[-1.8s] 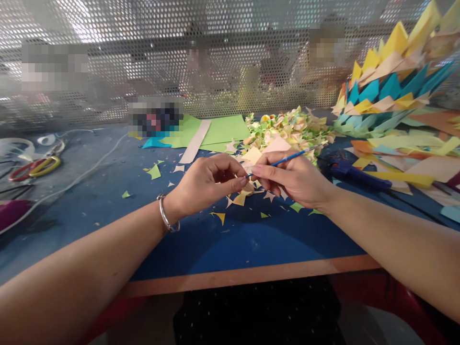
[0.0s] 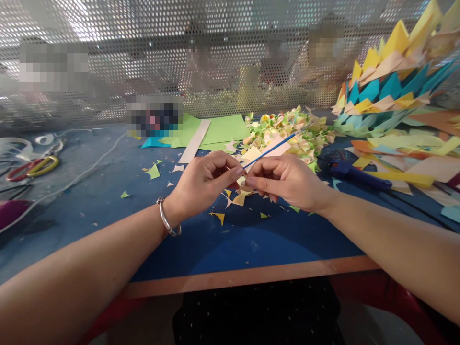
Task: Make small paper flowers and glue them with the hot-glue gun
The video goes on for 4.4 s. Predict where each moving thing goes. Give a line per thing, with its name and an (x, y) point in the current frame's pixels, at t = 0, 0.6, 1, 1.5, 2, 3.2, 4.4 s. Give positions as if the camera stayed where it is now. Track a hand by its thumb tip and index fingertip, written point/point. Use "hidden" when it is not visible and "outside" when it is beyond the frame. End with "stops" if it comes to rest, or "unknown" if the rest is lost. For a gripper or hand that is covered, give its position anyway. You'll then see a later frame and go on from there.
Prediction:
thin blue stick: (270, 150) (278, 162) (278, 162) (278, 163) (266, 159) hidden hidden
left hand: (245, 171)/(243, 181) (243, 177)/(245, 183) (248, 178)/(247, 184) (246, 179)/(246, 183) (237, 173)/(238, 178) (248, 190)/(250, 193) (248, 186)/(247, 192)
right hand: (243, 184)/(249, 189) (250, 166)/(254, 184) (250, 169)/(256, 183) (250, 172)/(257, 184) (246, 181)/(251, 193) (256, 181)/(250, 189) (254, 182)/(250, 187)

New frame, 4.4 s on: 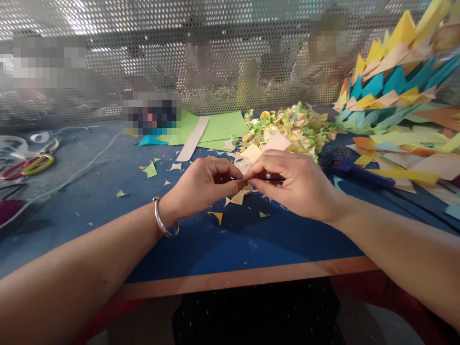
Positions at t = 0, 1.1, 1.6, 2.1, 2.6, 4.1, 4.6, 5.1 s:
left hand: (246, 185)/(245, 191) (243, 178)/(241, 187) (243, 174)/(244, 186) (247, 181)/(245, 189) (244, 182)/(244, 187) (241, 181)/(242, 186) (241, 179)/(241, 185) (243, 177)/(243, 189)

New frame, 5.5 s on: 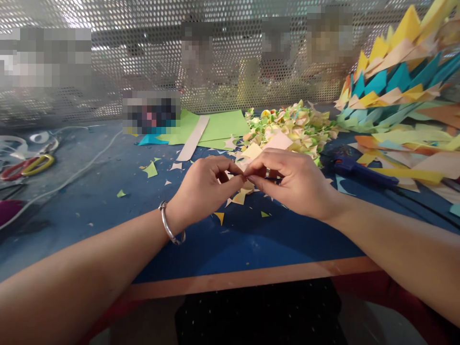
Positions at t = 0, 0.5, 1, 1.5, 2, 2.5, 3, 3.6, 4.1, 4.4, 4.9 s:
thin blue stick: hidden hidden (261, 154) (272, 154) (272, 157) (272, 160) (274, 162) (275, 162) stops
left hand: (241, 181)/(245, 184) (244, 176)/(243, 181) (231, 160)/(236, 169) (246, 166)/(242, 172) (243, 169)/(239, 175) (240, 172)/(238, 177) (242, 170)/(237, 181) (244, 177)/(243, 175) (244, 172)/(241, 178) (246, 174)/(245, 181) (247, 179)/(244, 170)
right hand: (251, 178)/(248, 183) (255, 173)/(253, 176) (244, 176)/(253, 192) (258, 147)/(260, 173) (255, 157)/(255, 173) (252, 164)/(255, 176) (253, 164)/(259, 178) (252, 170)/(261, 178) (251, 172)/(261, 178) stops

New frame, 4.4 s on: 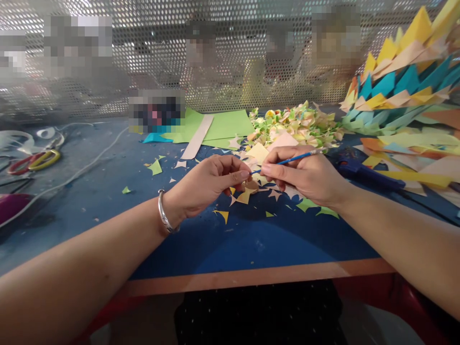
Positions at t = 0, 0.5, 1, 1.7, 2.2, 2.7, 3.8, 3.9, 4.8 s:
thin blue stick: (283, 162) (285, 162) (285, 162) (285, 162) (284, 162) (286, 160) (288, 151) (294, 145) (291, 152)
left hand: (252, 173)/(251, 179) (252, 178)/(250, 169) (251, 176)/(248, 167) (255, 175)/(246, 169) (251, 176)/(245, 170) (252, 174)/(247, 172) (249, 177)/(245, 161) (250, 179)/(246, 161) (247, 176)/(242, 157)
right hand: (259, 171)/(266, 178) (259, 173)/(268, 179) (259, 172)/(268, 177) (260, 170)/(269, 176) (259, 171)/(268, 176) (261, 169)/(270, 176) (273, 163)/(287, 171) (272, 159)/(287, 167) (267, 160)/(280, 170)

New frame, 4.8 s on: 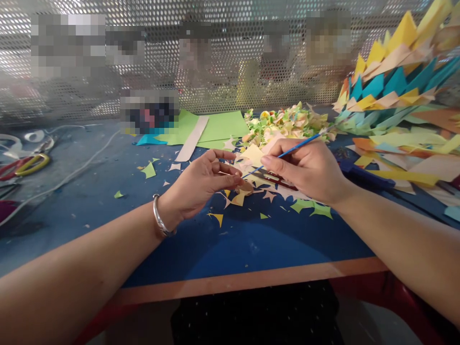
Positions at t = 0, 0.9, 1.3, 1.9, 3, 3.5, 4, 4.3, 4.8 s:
thin blue stick: (282, 155) (277, 154) (261, 169) (262, 177) hidden hidden hidden hidden hidden
left hand: (241, 179)/(236, 159) (244, 181)/(237, 162) (245, 182)/(237, 162) (250, 188)/(243, 166) (250, 187)/(245, 169) (252, 187)/(245, 170) (247, 181)/(240, 172) (248, 181)/(239, 171) (241, 173)/(238, 167)
right hand: (259, 163)/(273, 173) (257, 170)/(283, 182) (254, 173)/(271, 178) (249, 184)/(246, 186) (251, 181)/(248, 183) (250, 181)/(249, 184) (248, 181)/(248, 181) (249, 180)/(248, 182) (256, 175)/(256, 176)

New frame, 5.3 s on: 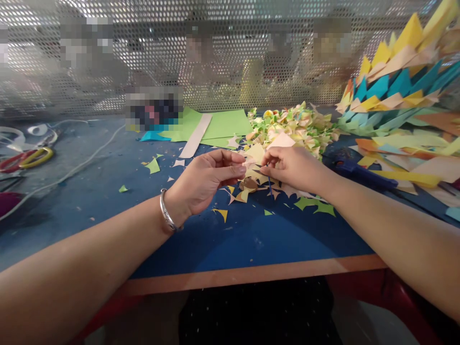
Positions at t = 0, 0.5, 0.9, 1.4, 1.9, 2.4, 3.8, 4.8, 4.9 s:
small peach paper flower piece: (246, 166) (247, 167) (251, 170) (251, 174) (252, 177) (251, 174) (251, 201) stops
small yellow paper piece: (242, 196) (242, 196) (242, 196) (242, 196) (242, 196) (242, 196) (249, 173) (252, 166) (251, 166)
left hand: (248, 170)/(243, 164) (249, 171)/(243, 166) (254, 176)/(250, 169) (254, 176)/(250, 164) (255, 179)/(250, 167) (257, 179)/(250, 166) (246, 180)/(243, 183) (254, 169)/(248, 174) (254, 171)/(247, 174)
right hand: (261, 172)/(264, 169) (265, 166)/(264, 163) (261, 170)/(261, 168) (254, 178)/(253, 179) (256, 175)/(256, 180) (255, 177)/(251, 175) (258, 177)/(257, 177) (252, 178)/(252, 173) (252, 178)/(252, 172)

